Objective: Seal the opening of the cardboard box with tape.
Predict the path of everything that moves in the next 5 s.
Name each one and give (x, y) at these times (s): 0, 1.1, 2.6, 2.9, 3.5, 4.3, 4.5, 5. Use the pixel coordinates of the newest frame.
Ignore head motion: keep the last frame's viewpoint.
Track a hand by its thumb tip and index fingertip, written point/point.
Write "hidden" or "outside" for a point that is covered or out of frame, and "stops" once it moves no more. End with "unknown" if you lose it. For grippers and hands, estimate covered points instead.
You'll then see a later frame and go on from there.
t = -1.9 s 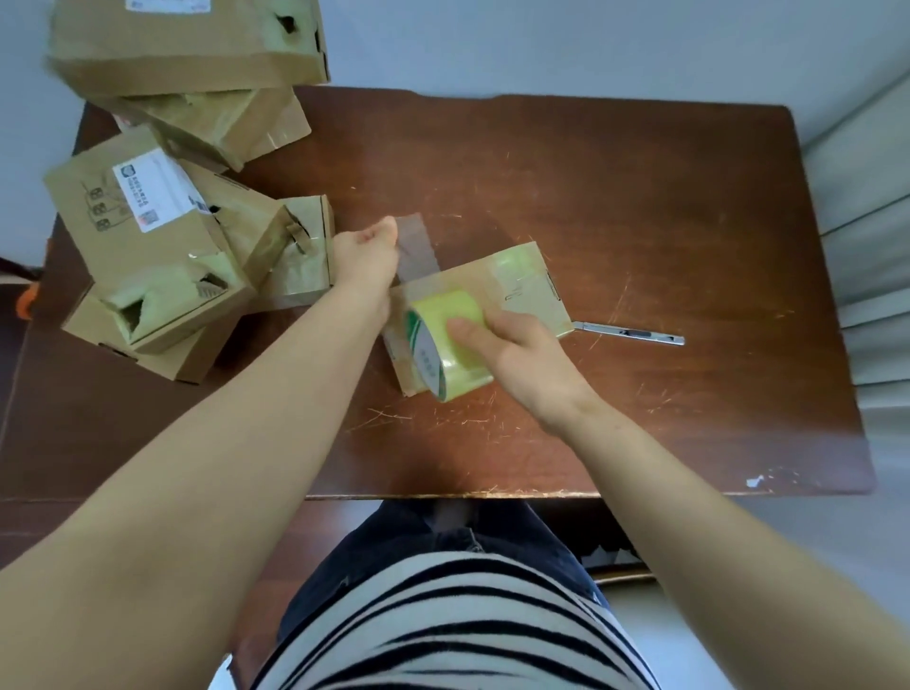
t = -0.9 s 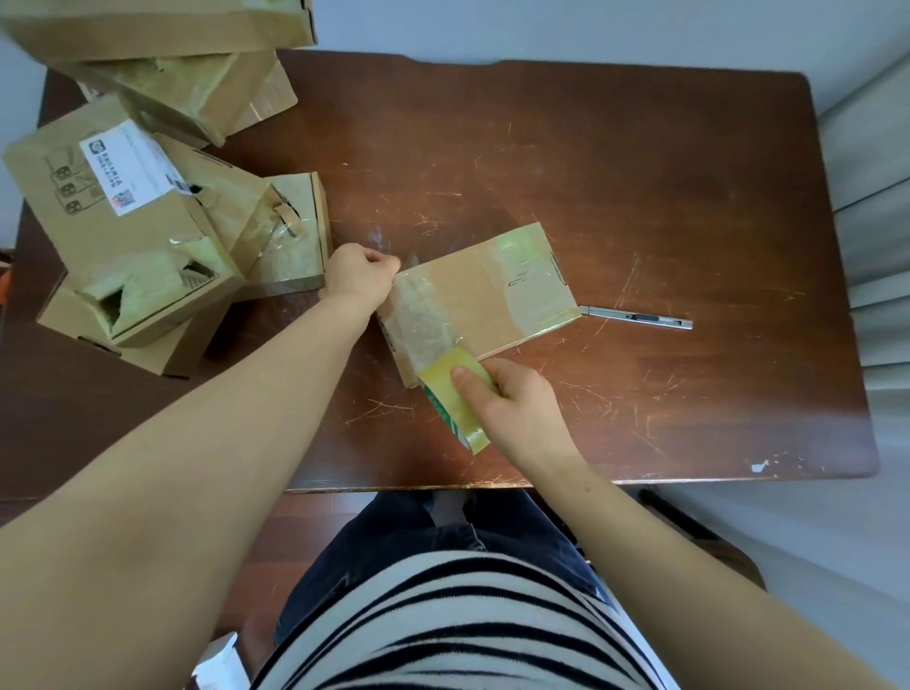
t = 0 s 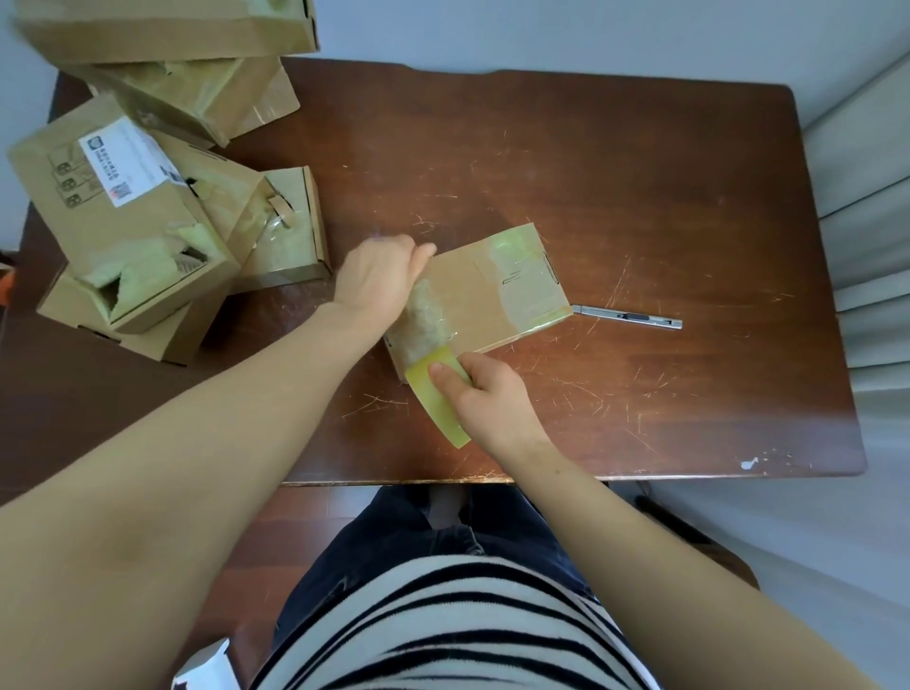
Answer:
small taped cardboard box: (473, 299) (473, 299) (473, 299) (479, 306) (455, 260) (444, 237) (445, 238) (461, 292)
roll of yellowish clear tape: (442, 397) (442, 397) (474, 457) (473, 433) (442, 355) (441, 359) (440, 362) (428, 325)
left hand: (427, 240)/(401, 255) (456, 302)/(437, 244) (487, 335)/(435, 271) (389, 332)/(416, 269) (425, 350)/(401, 270) (458, 257)/(410, 195) (465, 272)/(429, 211) (378, 314)/(380, 271)
right hand: (435, 362)/(472, 391) (426, 353)/(454, 384) (452, 426)/(445, 437) (464, 422)/(449, 420) (432, 315)/(429, 349) (419, 328)/(418, 352) (417, 330)/(415, 348) (419, 311)/(411, 325)

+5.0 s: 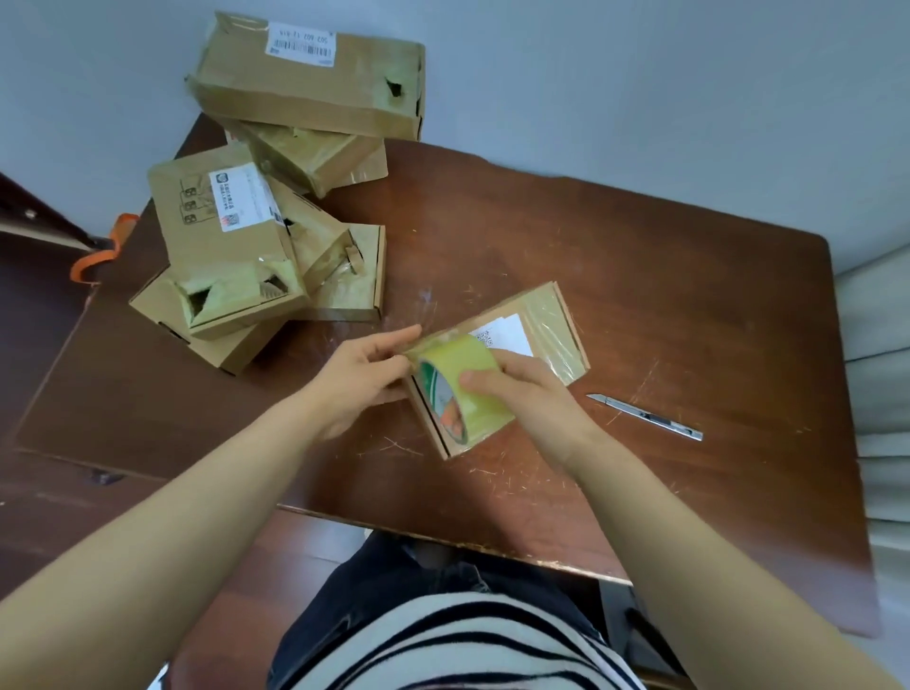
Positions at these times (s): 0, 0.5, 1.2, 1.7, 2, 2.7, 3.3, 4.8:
small taped cardboard box: (496, 364) (494, 366) (503, 352) (505, 364) (505, 364) (523, 334) (504, 324) (504, 335)
roll of yellowish clear tape: (464, 390) (441, 381) (512, 501) (505, 509) (504, 514) (483, 375) (499, 403) (489, 466)
left hand: (416, 367)/(425, 329) (478, 463)/(391, 338) (470, 437)/(409, 312) (500, 356)/(447, 305) (491, 361)/(462, 311) (468, 396)/(461, 307) (453, 378)/(448, 323) (450, 415)/(413, 290)
right hand: (458, 376)/(448, 387) (434, 343)/(425, 373) (491, 450)/(490, 490) (493, 468)/(485, 492) (478, 473)/(480, 494) (477, 346)/(456, 358) (491, 369)/(478, 387) (483, 438)/(473, 446)

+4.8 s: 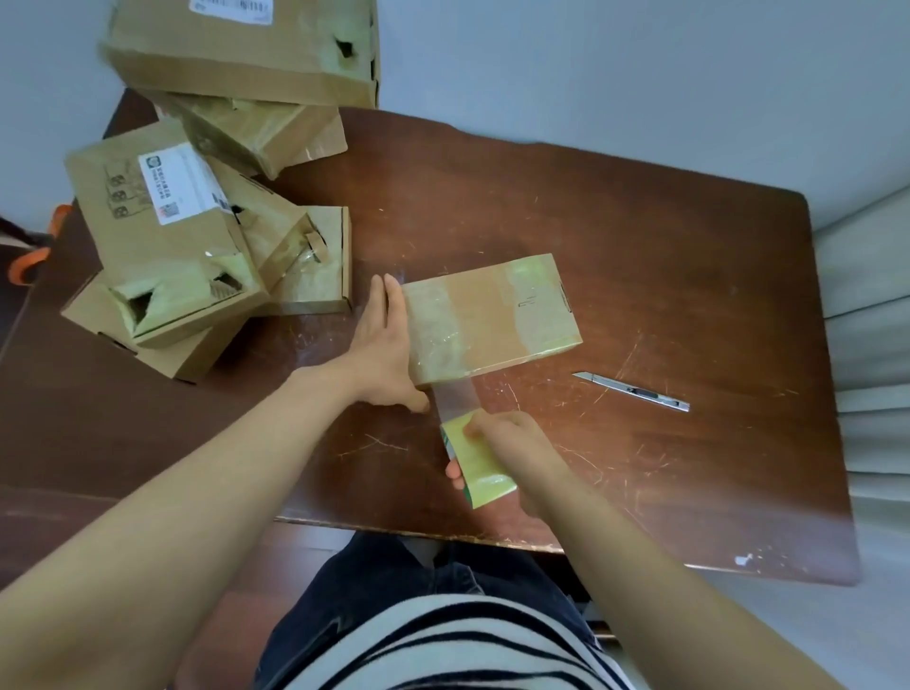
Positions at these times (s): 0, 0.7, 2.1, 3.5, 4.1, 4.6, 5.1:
roll of yellowish clear tape: (478, 458) (473, 461) (448, 439) (458, 456) (451, 457) (451, 454) (434, 471)
silver utility knife: (633, 391) (633, 391) (654, 367) (496, 391) (528, 413) (577, 467) (577, 467)
left hand: (434, 406)/(386, 276) (496, 317)/(440, 264) (455, 402)/(451, 406) (447, 410)/(463, 414) (434, 408)/(453, 412) (445, 404)/(456, 409) (419, 420)/(424, 425)
right hand: (470, 430)/(460, 438) (458, 431)/(449, 443) (645, 384)/(640, 370) (494, 354)/(495, 361) (517, 382)/(507, 369) (481, 353)/(461, 335) (421, 386)/(408, 320)

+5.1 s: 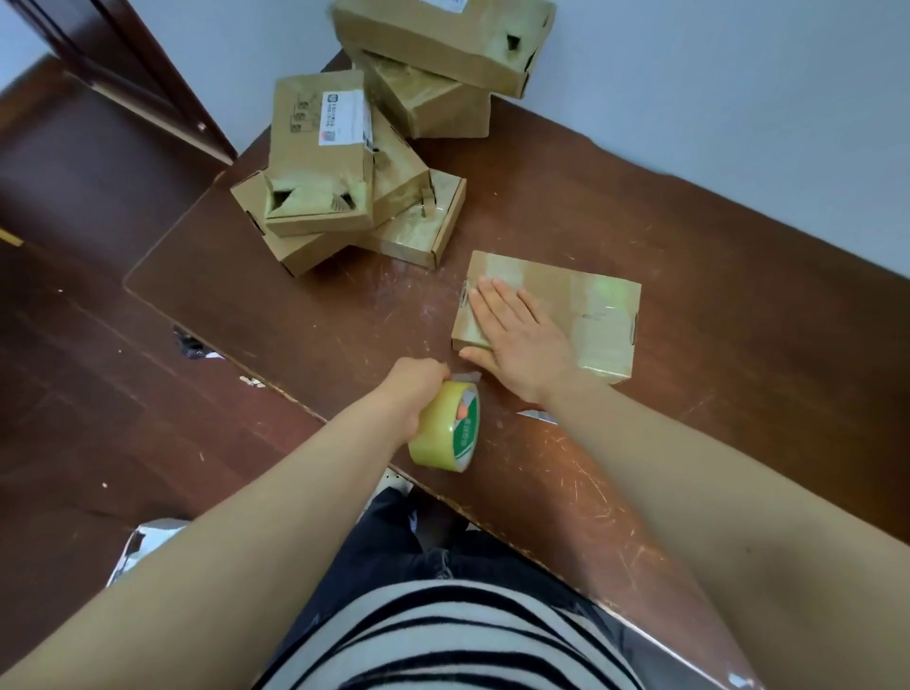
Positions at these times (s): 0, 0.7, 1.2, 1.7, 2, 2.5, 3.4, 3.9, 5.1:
small taped cardboard box: (549, 316) (549, 316) (549, 316) (549, 316) (549, 316) (549, 316) (549, 316) (549, 316) (705, 321)
roll of yellowish clear tape: (445, 425) (428, 400) (436, 364) (414, 348) (412, 343) (406, 335) (397, 320) (375, 325) (382, 326)
left hand: (450, 375)/(453, 382) (435, 356)/(435, 351) (430, 336)/(398, 283) (396, 288)/(409, 299) (391, 287)/(403, 295) (395, 305)/(382, 249) (353, 290)/(350, 239) (337, 273)/(355, 244) (669, 280)/(625, 262)
right hand: (464, 348)/(478, 290) (489, 309)/(474, 295) (443, 306)/(435, 308) (428, 290)/(417, 254) (415, 295)/(411, 277) (411, 283)/(410, 284) (361, 351)/(385, 301) (357, 320)/(369, 299) (838, 371)/(821, 372)

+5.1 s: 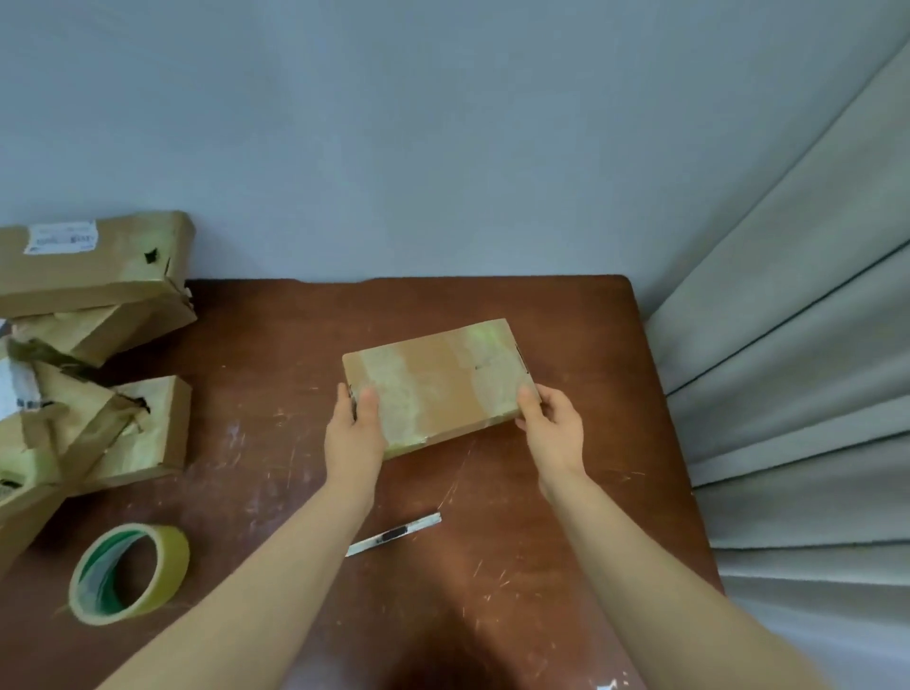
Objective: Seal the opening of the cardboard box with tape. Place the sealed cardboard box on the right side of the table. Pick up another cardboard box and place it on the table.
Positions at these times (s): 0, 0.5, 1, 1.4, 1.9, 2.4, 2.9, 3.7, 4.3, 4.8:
small taped cardboard box: (438, 386) (575, 337) (590, 309) (604, 297) stops
silver utility knife: (391, 535) (391, 535) (391, 535) (391, 535) (391, 535) (391, 535) (391, 535) (422, 490) (414, 515) (414, 515)
torn cardboard box with white label and printed icons: (20, 434) (20, 434) (20, 434) (20, 434) (20, 434) (4, 431) (160, 442) (270, 493) (258, 496) (258, 496)
left hand: (364, 385)/(338, 379) (521, 359)/(521, 321) (556, 331)/(524, 298) (419, 322)/(401, 303) outside outside (67, 446)/(82, 437) (247, 532)/(264, 547) (302, 504)/(312, 492) (337, 486)/(320, 500)
right hand: (522, 386)/(520, 388) (677, 355)/(675, 348) (677, 323)/(687, 315) (506, 319)/(500, 304) (142, 398)/(133, 392) (6, 463)/(49, 437) (189, 486)/(205, 460) (435, 490)/(436, 471) (350, 494)/(346, 484) (354, 473)/(349, 472)

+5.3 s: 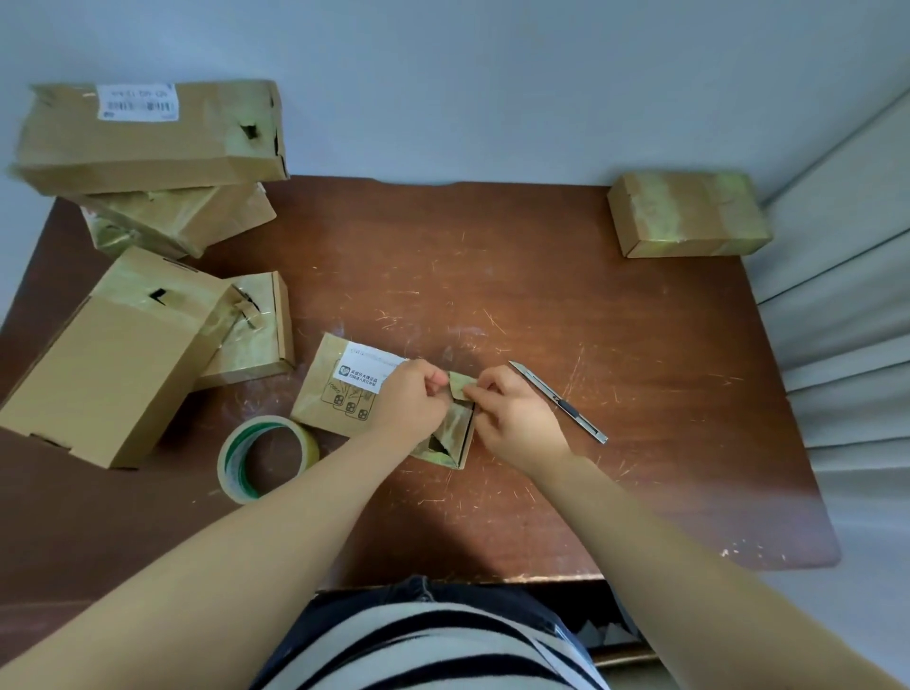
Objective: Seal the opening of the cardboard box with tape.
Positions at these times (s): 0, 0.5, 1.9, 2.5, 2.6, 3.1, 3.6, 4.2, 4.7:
left hand: (445, 387)/(448, 381) (452, 413)/(467, 369) (435, 435)/(429, 373) (430, 429)/(430, 373) (430, 428)/(431, 369) (434, 428)/(438, 383) (440, 430)/(436, 380) (437, 434)/(430, 376) (419, 415)/(431, 380)
right hand: (483, 412)/(469, 391) (510, 488)/(480, 412) (448, 476)/(437, 455) (443, 424)/(445, 376) (442, 429)/(445, 379) (443, 440)/(445, 390) (436, 435)/(444, 383) (441, 449)/(443, 399) (442, 442)/(438, 395)

